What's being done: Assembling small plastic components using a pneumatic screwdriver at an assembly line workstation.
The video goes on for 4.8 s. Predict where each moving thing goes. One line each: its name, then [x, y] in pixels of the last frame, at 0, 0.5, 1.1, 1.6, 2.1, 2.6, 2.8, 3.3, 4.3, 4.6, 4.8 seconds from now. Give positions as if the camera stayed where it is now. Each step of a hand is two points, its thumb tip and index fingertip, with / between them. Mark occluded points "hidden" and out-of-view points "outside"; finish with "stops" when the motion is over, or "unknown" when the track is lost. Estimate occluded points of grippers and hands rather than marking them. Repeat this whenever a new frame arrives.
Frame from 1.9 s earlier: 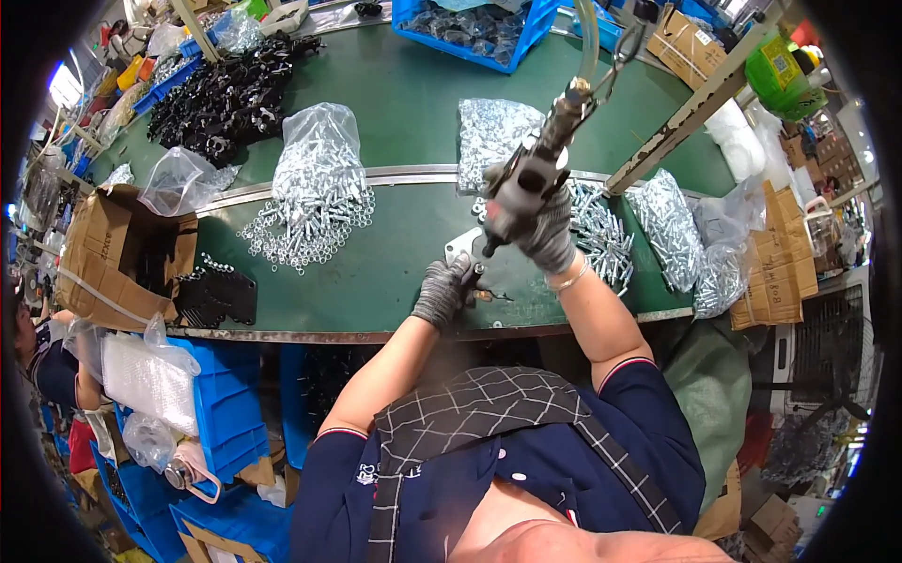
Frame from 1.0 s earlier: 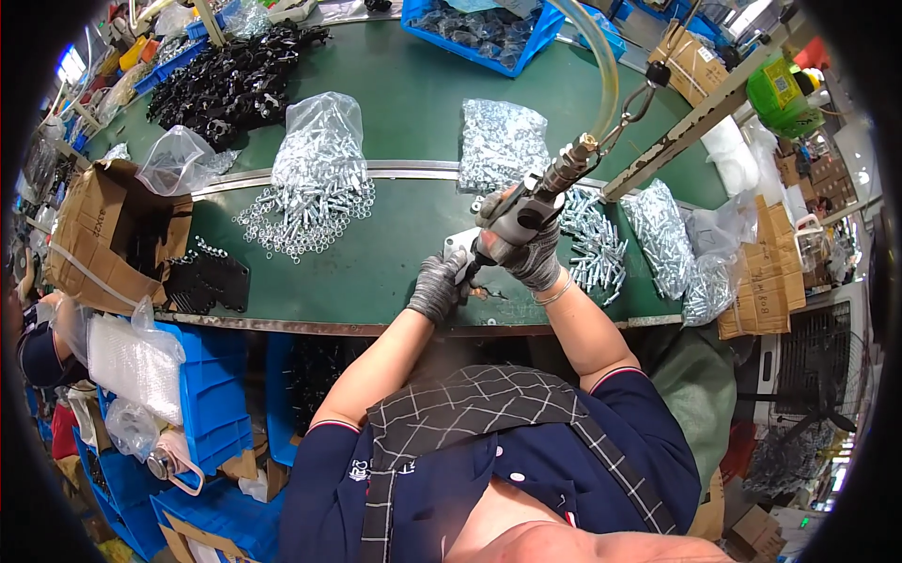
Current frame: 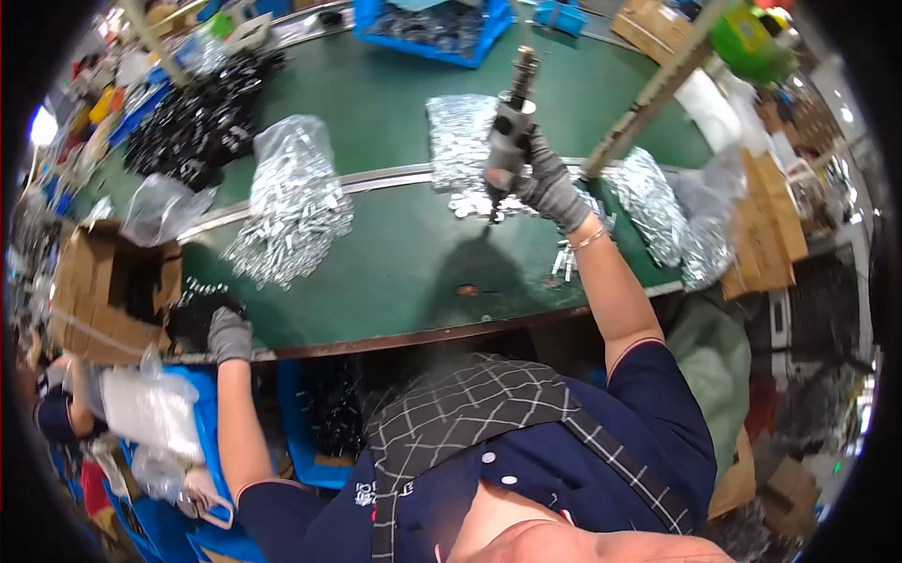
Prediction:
pneumatic screwdriver: [507, 148] [525, 117] stops
black bracket plate: hidden [205, 309] [406, 272] [427, 265] [423, 272] [428, 272] [432, 265] [447, 252] stops
silver threaded pin: hidden hidden hidden [458, 278] [443, 289] [443, 286] [447, 278] hidden hidden hidden hidden
left hand: [249, 322]/[224, 311] [229, 305]/[217, 305] [407, 275]/[420, 279] [428, 269]/[443, 278] [410, 275]/[437, 275] [415, 274]/[441, 278] [420, 264]/[441, 274] [453, 253]/[461, 263] [453, 258]/[459, 251] [453, 251]/[460, 266] [452, 254]/[460, 267]
right hand: [537, 169]/[522, 154] [564, 232]/[563, 224] [557, 231]/[558, 225] [468, 278]/[464, 276] [451, 289]/[455, 283] [456, 290]/[454, 283] [474, 273]/[474, 262] [504, 221]/[508, 213] [466, 273]/[470, 263] [460, 276]/[463, 258] [530, 132]/[555, 110]

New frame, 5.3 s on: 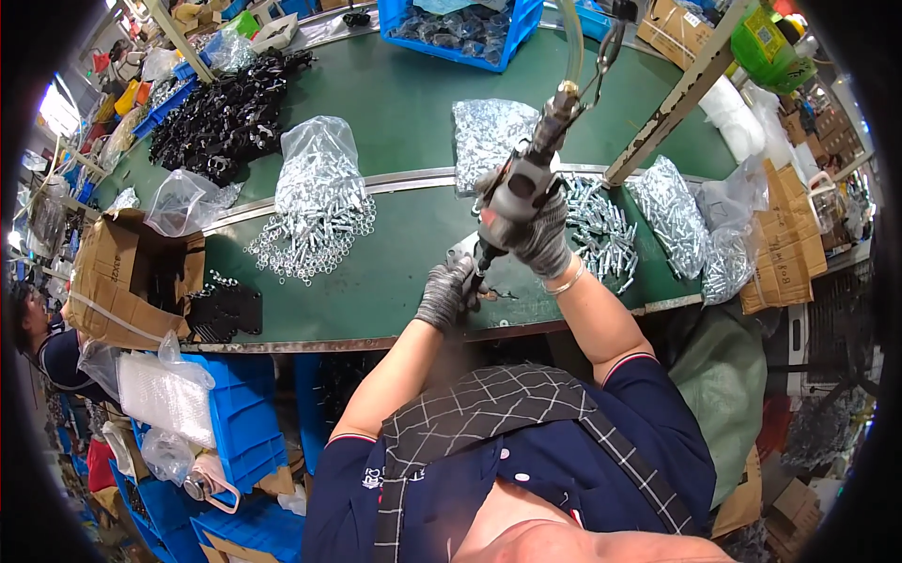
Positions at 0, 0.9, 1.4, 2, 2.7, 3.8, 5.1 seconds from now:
pneumatic screwdriver: [516, 197] [524, 222] [530, 150] [540, 121] stops
black bracket plate: [462, 253] [435, 286] hidden hidden hidden hidden hidden
black bracket plate: hidden hidden hidden [252, 279] [435, 268] [461, 249] [457, 248]
small silver nut: [467, 282] [441, 307] hidden hidden hidden hidden hidden
left hand: [471, 259]/[477, 269] [437, 294]/[442, 297] [257, 308]/[236, 289] [268, 276]/[267, 278] [428, 279]/[450, 279] [463, 255]/[473, 270] [460, 253]/[471, 267]
right hand: [485, 213]/[495, 174] [519, 228]/[523, 188] [536, 172]/[535, 144] [544, 245]/[544, 240] [466, 281]/[465, 292] [478, 270]/[474, 264] [476, 275]/[475, 264]

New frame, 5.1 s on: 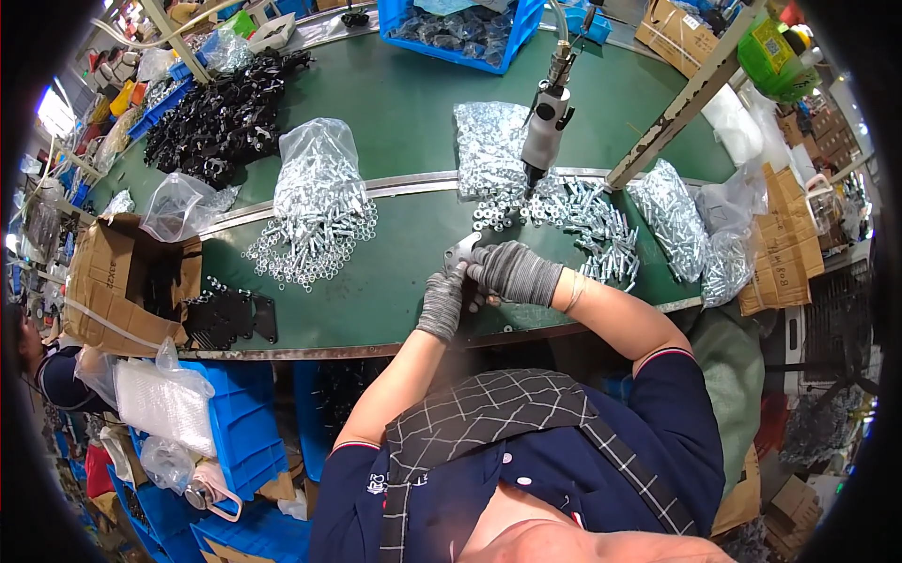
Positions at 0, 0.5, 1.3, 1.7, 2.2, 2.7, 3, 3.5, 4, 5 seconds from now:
pneumatic screwdriver: [545, 129] [545, 129] [526, 206] [509, 231] [521, 248] [544, 167] [551, 137] stops
black bracket plate: [459, 255] [463, 256] [463, 258] [462, 256] [413, 313] hidden hidden hidden hidden hidden
black bracket plate: hidden hidden hidden hidden hidden hidden [228, 311] [385, 281] [431, 283] [439, 281]
silver threaded pin: hidden hidden hidden hidden hidden hidden hidden [460, 275] [453, 300] [464, 296]
left hand: [462, 260]/[474, 274] [466, 264]/[475, 275] [467, 265]/[472, 270] [469, 264]/[473, 269] [401, 313]/[410, 316] [271, 318]/[251, 303] [252, 315]/[246, 312] [392, 285]/[398, 285] [419, 286]/[443, 291] [434, 284]/[457, 291]
right hand: [479, 283]/[478, 272] [473, 281]/[481, 266] [513, 222]/[502, 172] [478, 251]/[488, 200] [532, 225]/[526, 189] [541, 193]/[547, 173] [579, 238]/[583, 225] [466, 294]/[459, 278] [469, 304]/[461, 293] [477, 295]/[477, 287]

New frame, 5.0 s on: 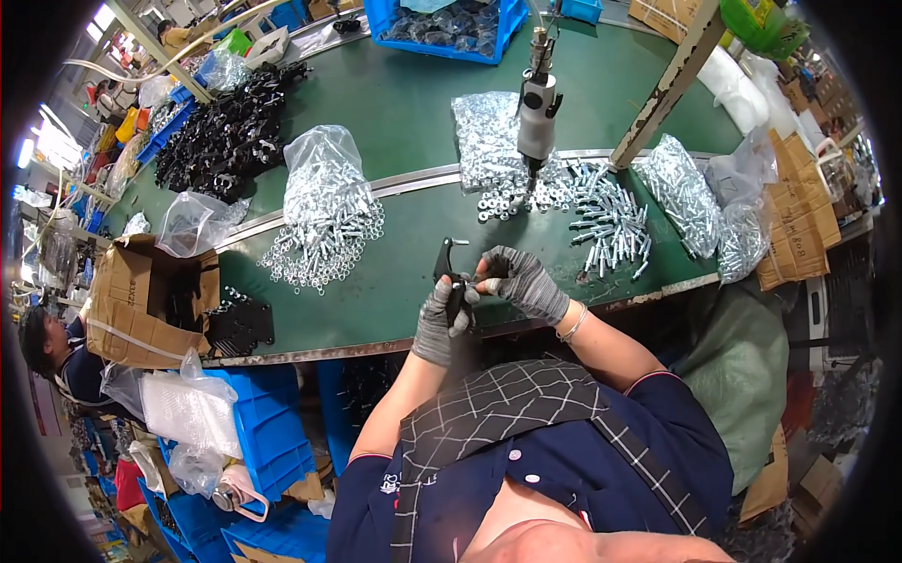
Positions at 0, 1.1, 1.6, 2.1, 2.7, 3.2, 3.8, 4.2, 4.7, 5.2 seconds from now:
pneumatic screwdriver: [537, 120] [537, 120] [537, 120] [537, 120] [537, 120] [537, 120] [537, 120] [508, 144] [474, 237] [480, 237]
black bracket plate: [447, 273] [458, 258] stops
left hand: [442, 276]/[465, 281] [470, 260]/[475, 277] [471, 264]/[475, 282] [471, 261]/[475, 279] [473, 262]/[475, 278] [470, 261]/[475, 270] stops
right hand: [485, 283]/[484, 276] [484, 273]/[481, 270] [489, 283]/[489, 276] [487, 286]/[489, 278] [490, 287]/[484, 279] [482, 281]/[486, 270] [510, 196]/[522, 170] [496, 155]/[503, 117] [480, 234]/[487, 193] [475, 241]/[483, 204]

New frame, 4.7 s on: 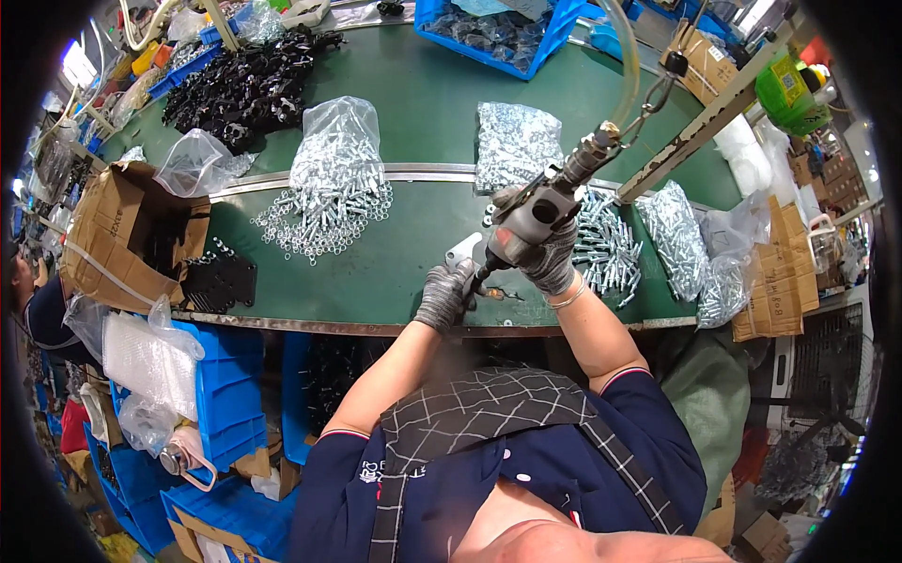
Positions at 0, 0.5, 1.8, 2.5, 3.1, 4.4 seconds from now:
pneumatic screwdriver: [531, 222] [521, 228] [480, 211] [521, 180] [555, 126] [562, 138]
right hand: [498, 232]/[513, 194] [490, 238]/[505, 204] [453, 246]/[454, 198] [507, 226]/[518, 195] [486, 281]/[481, 269] [548, 144]/[550, 115]

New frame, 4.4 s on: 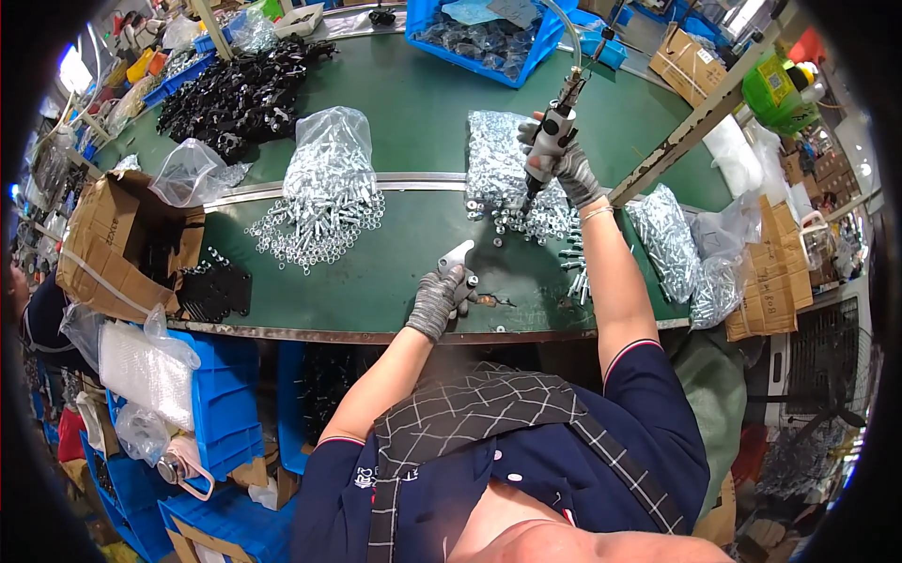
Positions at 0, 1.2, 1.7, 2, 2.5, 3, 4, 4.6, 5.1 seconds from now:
pneumatic screwdriver: [550, 145] [514, 226] [493, 232] [534, 207] [525, 167] [560, 139] stops
black bracket plate: [455, 260] [454, 265] [457, 264] [349, 370] hidden hidden hidden hidden hidden
black bracket plate: hidden hidden hidden hidden hidden [225, 263] [439, 279] [442, 279] [440, 262]
silver threaded pin: hidden hidden hidden hidden hidden hidden [457, 300] [458, 298] [456, 274]
left hand: [458, 267]/[468, 279] [459, 268]/[467, 279] [466, 284]/[464, 273] [337, 331]/[343, 324] [243, 289]/[227, 276] [238, 270]/[242, 269] [427, 288]/[445, 291] [432, 293]/[454, 294] [444, 266]/[455, 277]
right hand: [536, 152]/[537, 123] [487, 249]/[507, 204] [474, 244]/[492, 205] [536, 206]/[546, 172] [526, 194]/[521, 185] [575, 261]/[573, 254] [466, 304]/[467, 297] [471, 301]/[471, 296] [485, 255]/[487, 246]

